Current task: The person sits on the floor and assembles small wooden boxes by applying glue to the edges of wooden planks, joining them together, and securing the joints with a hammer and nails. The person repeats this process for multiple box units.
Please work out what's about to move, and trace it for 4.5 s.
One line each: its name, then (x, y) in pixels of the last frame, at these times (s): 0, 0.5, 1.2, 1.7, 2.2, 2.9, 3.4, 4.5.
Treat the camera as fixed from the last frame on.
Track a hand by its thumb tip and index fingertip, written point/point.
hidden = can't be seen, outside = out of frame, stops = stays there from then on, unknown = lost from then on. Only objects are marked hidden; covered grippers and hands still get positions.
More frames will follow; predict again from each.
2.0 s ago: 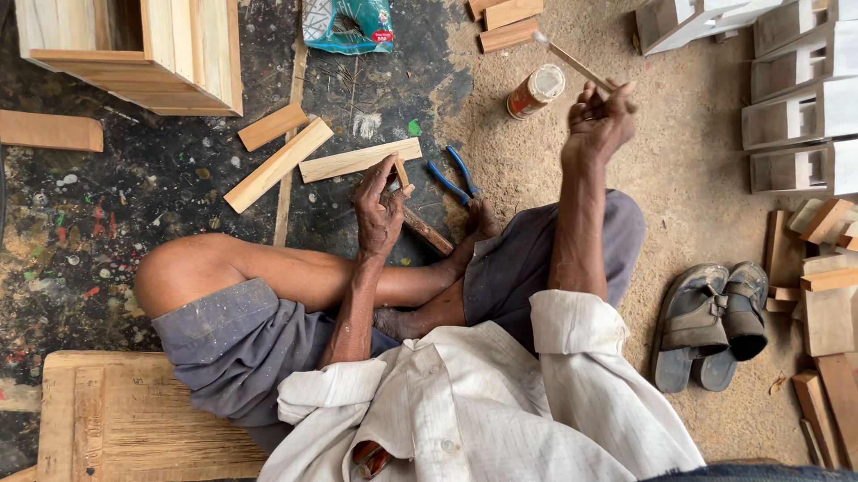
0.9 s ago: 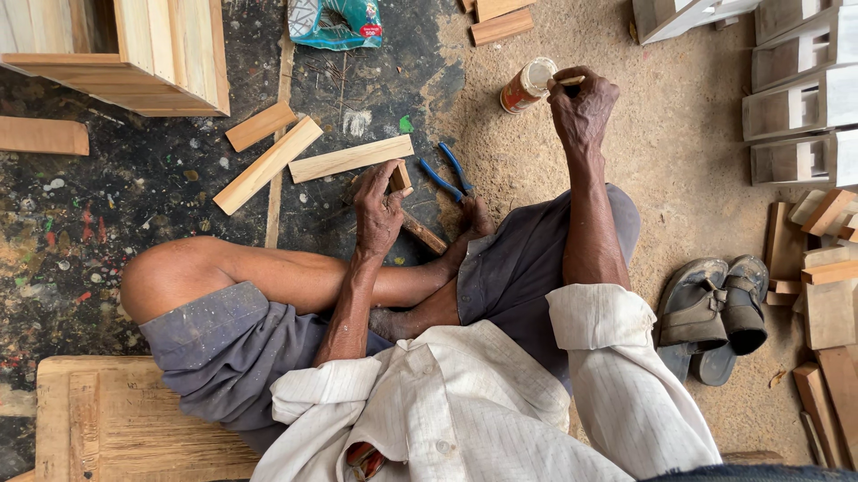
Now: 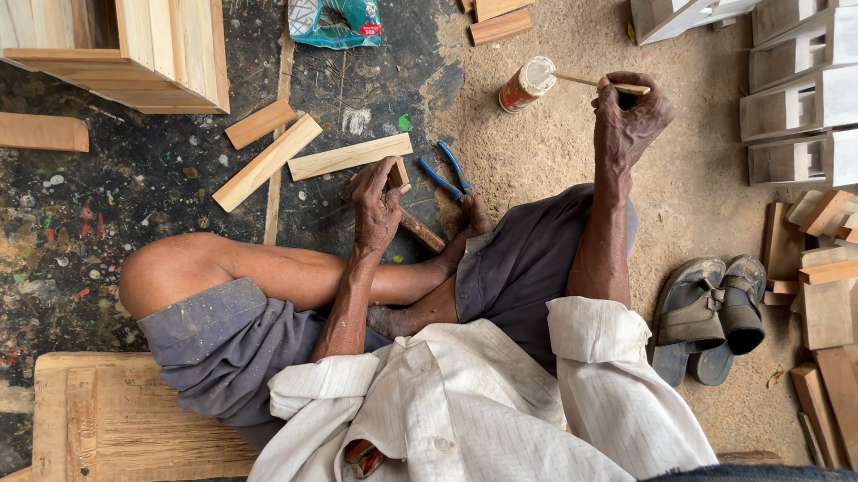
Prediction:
thin wooden glue stick: (599, 83) (601, 90) (551, 133) (501, 151) (505, 152) (508, 162) stops
short brown wooden plank: (399, 174) (398, 173) (402, 155) (406, 158) (408, 161) (401, 159) (403, 162) (406, 168)
right hand: (608, 76)/(609, 78) (610, 85)/(611, 88) (592, 142)/(585, 131) (542, 156)/(536, 146) (545, 156)/(543, 146) (548, 171)/(546, 159) (551, 175)/(547, 166) (551, 170)/(541, 159)

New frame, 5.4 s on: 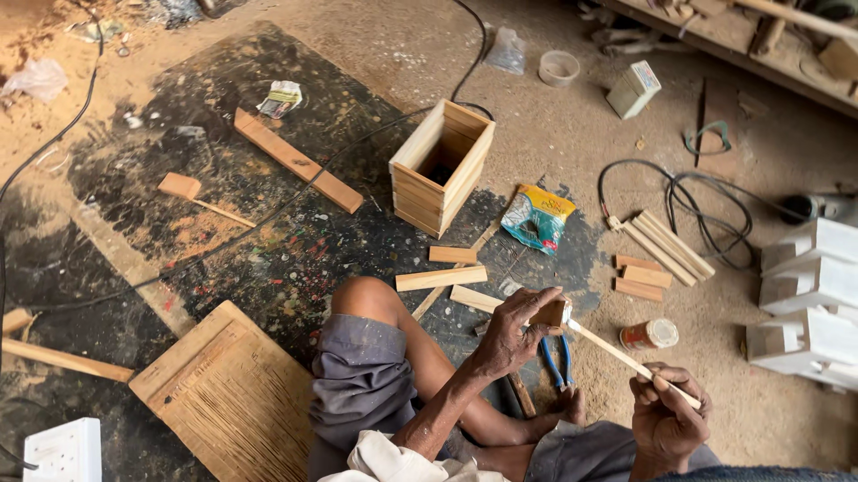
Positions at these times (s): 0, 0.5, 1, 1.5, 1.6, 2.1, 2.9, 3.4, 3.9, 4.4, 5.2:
thin wooden glue stick: (633, 363) (615, 332) (594, 318) (571, 309) (572, 316) (568, 319) (578, 304) (575, 307) (632, 275) (693, 350) (661, 343)
short brown wooden plank: (552, 315) (529, 290) (473, 279) (473, 286) (471, 285) (469, 286) (473, 286) (476, 287) (472, 293) (481, 319) (481, 322)
left hand: (545, 328)/(559, 287) (524, 306)/(529, 261) (478, 297)/(466, 249) (472, 302)/(462, 249) (473, 301)/(460, 249) (471, 302)/(457, 251) (479, 303)/(464, 251) (478, 302)/(464, 251) (466, 311)/(459, 269) (487, 328)/(474, 279) (484, 330)/(473, 283)
right hand: (670, 385)/(660, 375) (658, 351)/(646, 343) (642, 341)/(630, 336) (620, 325)/(606, 319) (624, 333)/(608, 326) (619, 332)/(606, 328) (630, 323)/(617, 319) (626, 325)/(615, 320) (678, 332)/(676, 320) (698, 386)/(700, 374) (665, 374)/(669, 364)

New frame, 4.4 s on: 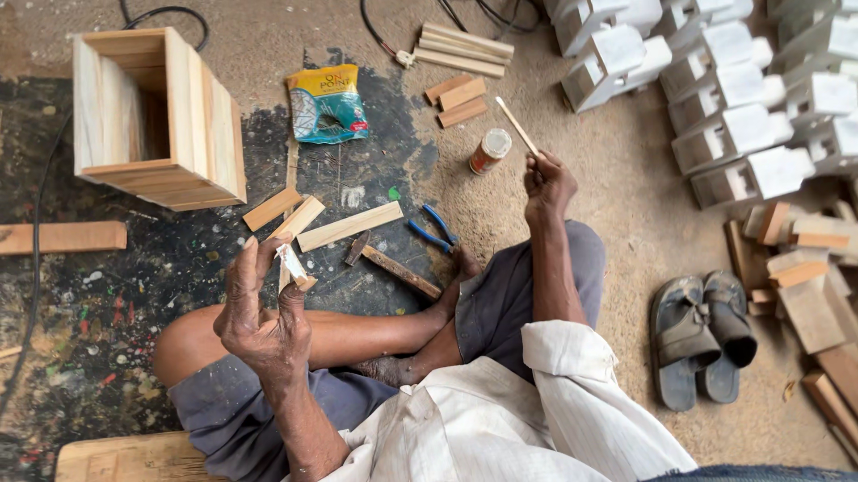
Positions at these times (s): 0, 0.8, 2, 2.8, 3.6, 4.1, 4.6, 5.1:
thin wooden glue stick: (520, 131) (498, 143) (507, 138) stops
short brown wooden plank: (292, 268) (297, 269) (433, 209) (392, 229) (387, 235) (388, 240) stops
long pale wooden plank: (350, 226) (350, 226) (347, 236) (336, 272) (330, 263) stops
left hand: (307, 270)/(249, 237) (308, 273)/(253, 241) (401, 231)/(393, 202) (392, 247)/(380, 215) (383, 250)/(377, 217) (382, 250)/(379, 222) stops
right hand: (542, 156)/(539, 145) (516, 163)/(516, 153) (421, 224)/(430, 198) (398, 242)/(390, 217) (395, 248)/(381, 222) (395, 252)/(381, 226) stops

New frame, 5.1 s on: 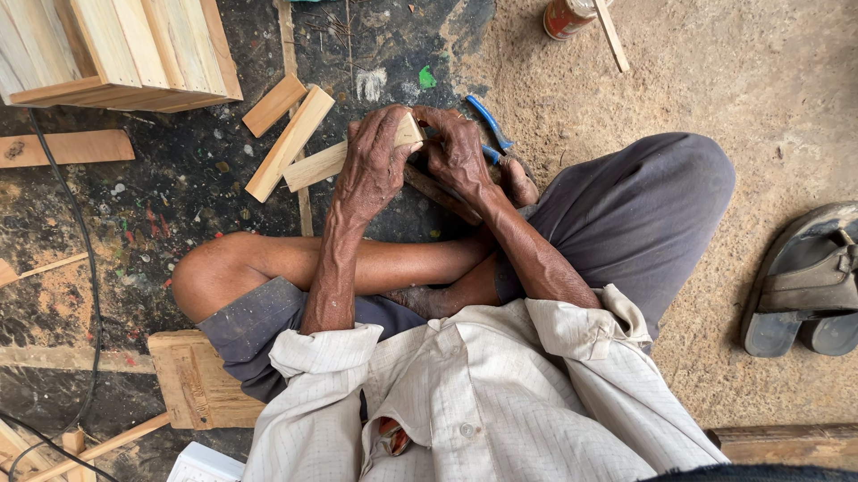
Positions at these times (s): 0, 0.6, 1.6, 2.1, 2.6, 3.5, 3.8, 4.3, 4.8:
left hand: (409, 146)/(403, 109) (409, 152)/(403, 110) (411, 151)/(406, 110) (411, 153)/(406, 111) (410, 154)/(408, 114) (412, 152)/(408, 112) (417, 146)/(411, 108) (428, 140)/(421, 101) (431, 140)/(424, 100)
right hand: (430, 143)/(411, 112) (432, 144)/(411, 112) (433, 144)/(413, 112) (432, 145)/(413, 113) (431, 143)/(412, 114) (432, 142)/(414, 111) (422, 154)/(418, 106) (441, 145)/(430, 106) (441, 133)/(428, 102)

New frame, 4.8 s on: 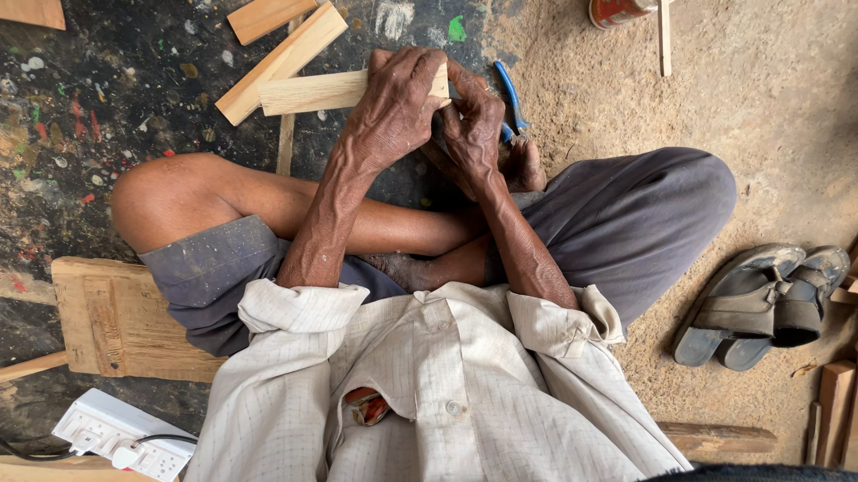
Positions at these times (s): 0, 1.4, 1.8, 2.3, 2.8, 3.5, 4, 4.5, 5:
long pale wooden plank: (354, 88) (354, 87) (361, 82) (370, 68) stops
wooden-handled hammer: (437, 157) (437, 157) (434, 159) (460, 156) (499, 110) (495, 119) (491, 116) (504, 116) (517, 118)
left hand: (438, 101)/(443, 56) (438, 96)/(442, 52) (445, 93)/(447, 47) (454, 83)/(455, 38) (446, 69)/(457, 39) (445, 78)/(454, 51) (446, 78)/(458, 42) (440, 79)/(452, 52) (439, 75)/(454, 42)
right hand: (448, 97)/(444, 59) (436, 122)/(450, 71) (437, 150)/(442, 130) (478, 178)/(483, 143) (529, 140)/(533, 97) (526, 154)/(524, 107) (531, 148)/(528, 111) stops

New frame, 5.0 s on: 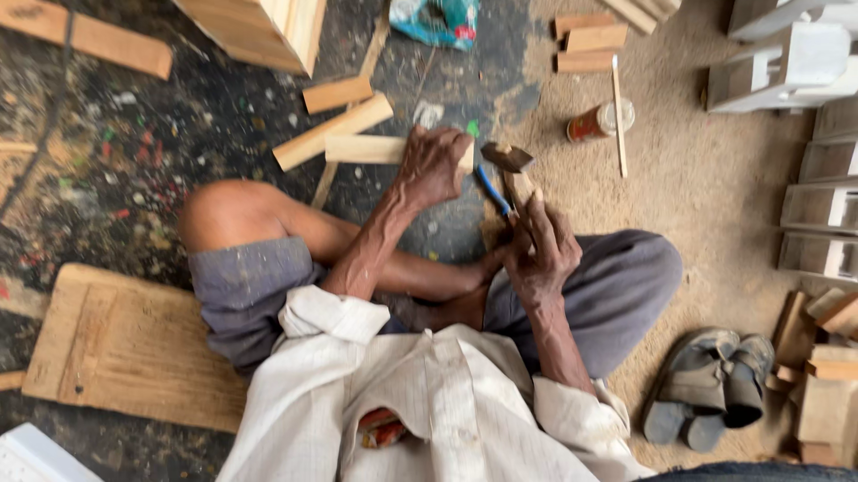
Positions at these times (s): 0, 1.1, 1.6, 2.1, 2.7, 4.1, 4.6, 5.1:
short brown wooden plank: hidden hidden hidden hidden hidden (556, 169) (584, 221) (580, 203)
long pale wooden plank: (398, 151) (399, 150) (397, 148) (396, 150) (395, 149) (446, 121) (495, 240) (476, 127)
wooden-handled hammer: (521, 191) (531, 187) (511, 182) (508, 185) (520, 184) (515, 287) stops
left hand: (449, 166)/(464, 144) (450, 166)/(467, 141) (449, 163)/(466, 140) (449, 165)/(464, 138) (456, 169)/(463, 141) (505, 217)/(505, 172) (519, 271)/(522, 218) (532, 282)/(531, 206)
right hand: (519, 221)/(525, 190) (525, 222)/(530, 186) (515, 225)/(518, 185) (515, 224)/(519, 187) (515, 222)/(518, 184) (568, 197)/(568, 142) (657, 198)/(649, 171) (666, 201)/(671, 164)

